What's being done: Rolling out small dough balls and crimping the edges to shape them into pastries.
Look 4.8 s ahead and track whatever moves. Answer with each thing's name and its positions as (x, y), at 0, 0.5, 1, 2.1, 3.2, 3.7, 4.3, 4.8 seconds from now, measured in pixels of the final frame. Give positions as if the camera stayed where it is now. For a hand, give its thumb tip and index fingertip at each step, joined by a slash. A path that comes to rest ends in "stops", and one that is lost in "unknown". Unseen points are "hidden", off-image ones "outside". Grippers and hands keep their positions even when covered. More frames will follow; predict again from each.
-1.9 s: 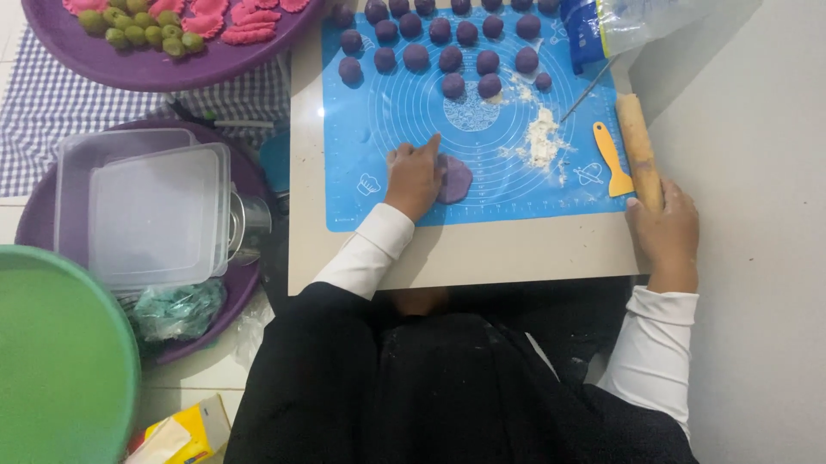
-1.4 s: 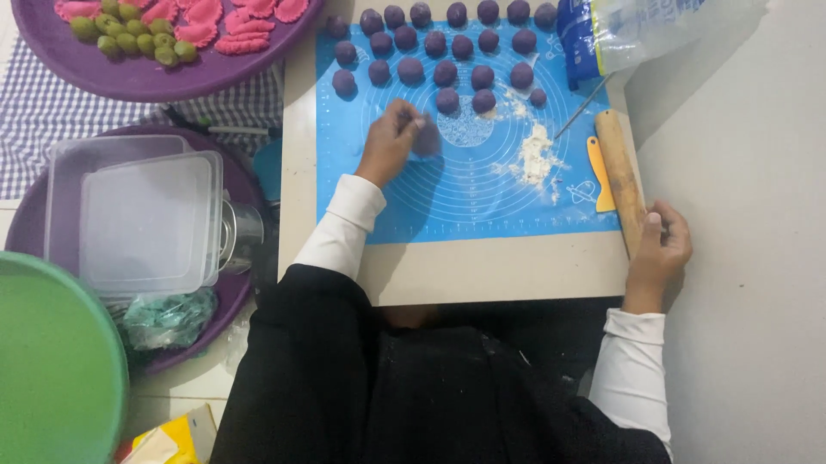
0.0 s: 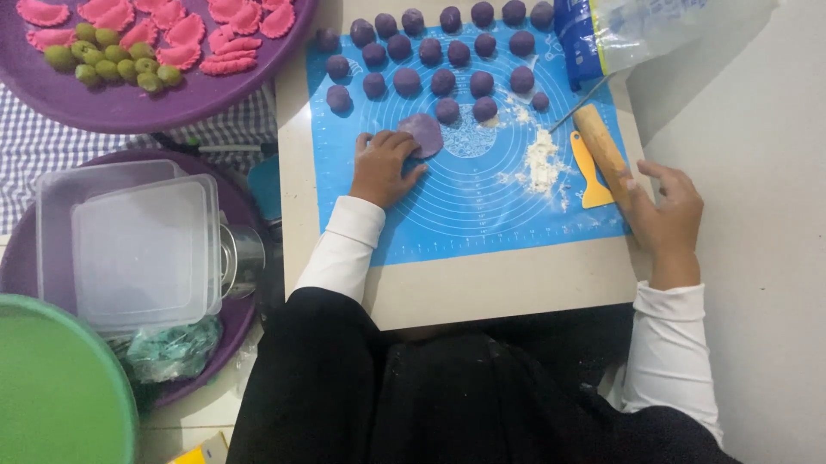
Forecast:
wooden rolling pin: (610, 170) hidden hidden (622, 172) (446, 198) (454, 234) (443, 178) (451, 204)
purple dough piece: (542, 14) (543, 15) outside (451, 231) (447, 214) (450, 215) (445, 178) (452, 207)
left hand: (424, 166)/(417, 144) (417, 153)/(394, 117) (413, 142)/(396, 113) (453, 229)/(428, 193) (418, 156)/(374, 123) (424, 217)/(391, 184) (421, 129)/(374, 94) (429, 175)/(378, 137)
right hand: (623, 176)/(633, 166) (551, 26)/(536, 10) outside (629, 226)/(651, 198) (466, 163)/(480, 117) (477, 232)/(493, 188) (456, 138)/(480, 82) (469, 171)/(485, 125)

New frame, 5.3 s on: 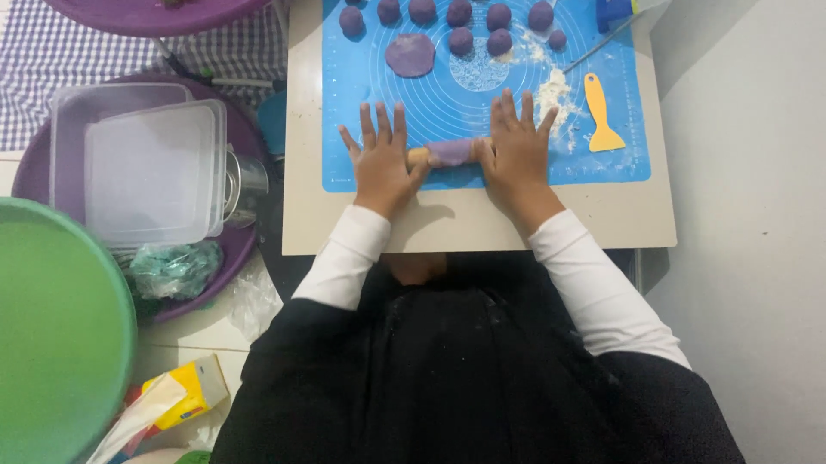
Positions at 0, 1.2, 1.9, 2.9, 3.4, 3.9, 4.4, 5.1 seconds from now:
wooden rolling pin: (452, 153) (452, 142) (449, 152) (437, 159) (426, 148) (436, 169) (425, 138) (425, 125)
purple dough piece: (450, 152) (448, 139) (445, 120) (433, 147) (430, 149) (430, 148) (430, 138) (429, 123)
left hand: (435, 161)/(401, 106) (444, 152)/(411, 105) (438, 98)/(437, 107) (396, 116)/(366, 76) (400, 114)/(371, 77) (418, 151)/(381, 113) (405, 93)/(355, 54) (386, 56)/(333, 21)
right hand: (475, 139)/(494, 99) (472, 126)/(491, 84) (476, 143)/(485, 130) (459, 167)/(462, 141) (424, 102)/(446, 49) (446, 154)/(462, 91) (422, 87)/(450, 27) (424, 55)/outside

